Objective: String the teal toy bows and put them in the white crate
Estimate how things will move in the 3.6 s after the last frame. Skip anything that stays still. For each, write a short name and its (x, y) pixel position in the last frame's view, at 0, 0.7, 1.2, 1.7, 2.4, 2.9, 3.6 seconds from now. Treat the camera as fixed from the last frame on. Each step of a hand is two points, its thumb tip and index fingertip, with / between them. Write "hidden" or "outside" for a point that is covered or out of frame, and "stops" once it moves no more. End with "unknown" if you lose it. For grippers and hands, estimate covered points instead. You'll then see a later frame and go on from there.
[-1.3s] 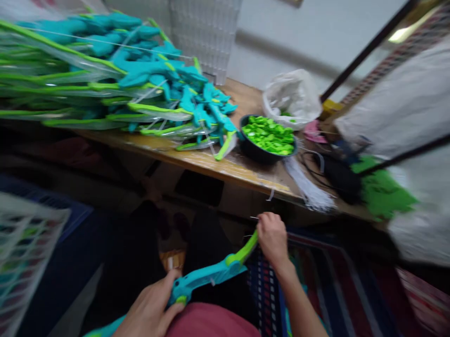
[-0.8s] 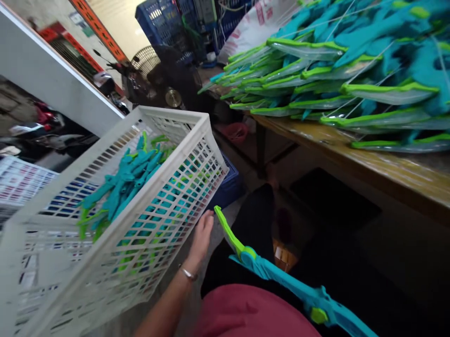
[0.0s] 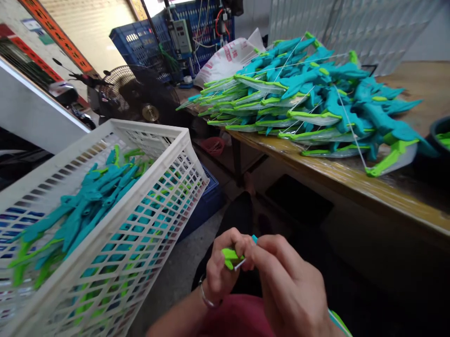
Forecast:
teal and green toy bow: (336, 324) (337, 318) (333, 316) (357, 316) (358, 319) (356, 326) (364, 327)
white bowstring: (240, 264) (243, 263) (238, 264) (369, 290) (380, 295) (384, 301) (387, 304)
left hand: (224, 251)/(239, 260) (232, 252)/(249, 261) (235, 243)/(251, 255) (254, 237)/(265, 239) (261, 243)/(264, 250) (258, 237)/(261, 252) (264, 240)/(263, 250)
right hand: (258, 255)/(242, 256) (260, 260)/(246, 256) (255, 262)/(240, 255) (270, 250)/(261, 242) (267, 248)/(263, 251) (263, 246)/(271, 258) (275, 237)/(272, 244)

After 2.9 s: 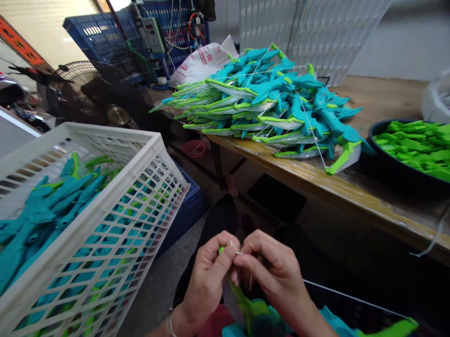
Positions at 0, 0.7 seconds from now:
right hand: (236, 256)/(245, 267) (248, 244)/(245, 251)

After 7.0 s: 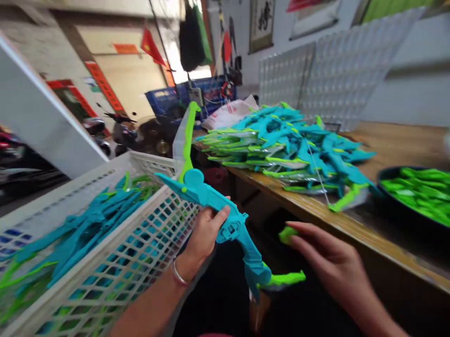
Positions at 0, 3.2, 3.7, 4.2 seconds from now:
teal and green toy bow: (231, 223) (255, 276) (254, 284) (253, 295)
small green plastic cap: (287, 235) hidden hidden (247, 305)
left hand: (230, 204)/(231, 199) (261, 286)/(263, 277) unknown

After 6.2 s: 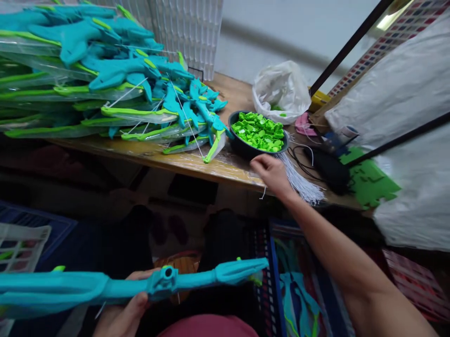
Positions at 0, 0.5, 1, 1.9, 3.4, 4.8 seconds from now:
teal and green toy bow: (163, 282) (176, 278) (170, 283) (169, 293) (175, 285) (172, 289)
small green plastic cap: hidden hidden (201, 225) (180, 300) (183, 285) (178, 292)
left hand: (154, 282)/(159, 274) (169, 269)/(176, 259) (159, 283)/(168, 267) (165, 302)/(168, 278) (172, 293)/(174, 273) (177, 299)/(173, 275)
right hand: (252, 163)/(247, 166) (263, 140)/(270, 146) (200, 223)/(201, 211) (189, 302)/(177, 301) (188, 274)/(191, 278) (177, 287)/(177, 263)

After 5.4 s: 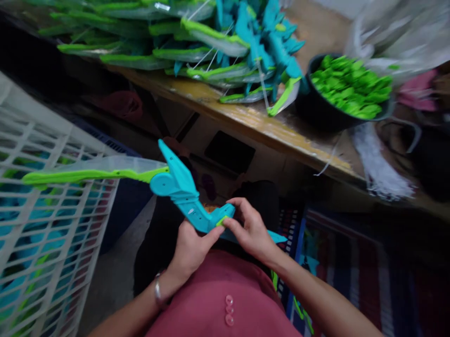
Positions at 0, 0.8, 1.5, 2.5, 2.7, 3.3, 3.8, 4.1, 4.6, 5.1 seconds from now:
teal and green toy bow: (219, 219) (216, 235) (207, 261) hidden hidden (217, 253) (213, 234) (217, 232) stops
white bowstring: (328, 161) (332, 149) (219, 262) (345, 238) (353, 238) (282, 199) (302, 253) (314, 212) (300, 216) (301, 212)
left hand: (222, 226)/(217, 220) (211, 220)/(207, 204) (197, 255)/(193, 237) unknown
right hand: (224, 219)/(225, 206) (325, 161)/(320, 171) (211, 212)/(210, 225) (403, 192)/(381, 190) (340, 206)/(319, 204) (254, 198)/(239, 197) (327, 201)/(323, 202) (322, 201)/(314, 198) (305, 190)/(298, 191) (304, 190)/(298, 192)

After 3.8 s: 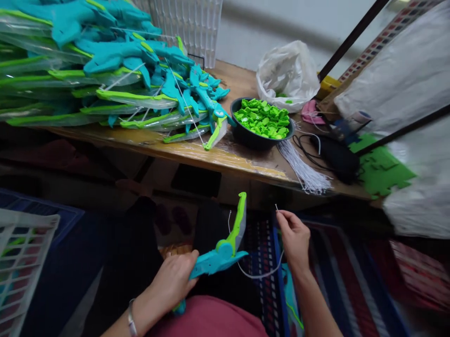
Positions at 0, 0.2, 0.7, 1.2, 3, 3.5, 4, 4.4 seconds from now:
teal and green toy bow: (179, 286) (185, 280) (182, 284) (182, 285) (196, 284) (180, 327) (176, 328) (174, 329)
white bowstring: (260, 276) (259, 230) (251, 237) (252, 233) (169, 240) hidden hidden hidden
left hand: (191, 274)/(198, 265) (191, 273)/(201, 268) (189, 276)/(199, 273) (189, 274)/(198, 275) (37, 273)/(87, 263) outside outside outside
right hand: (273, 212)/(273, 213) (270, 213)/(265, 212) (256, 206)/(252, 208) (255, 206)/(252, 209) (186, 233)/(187, 234) (91, 334)/outside outside outside

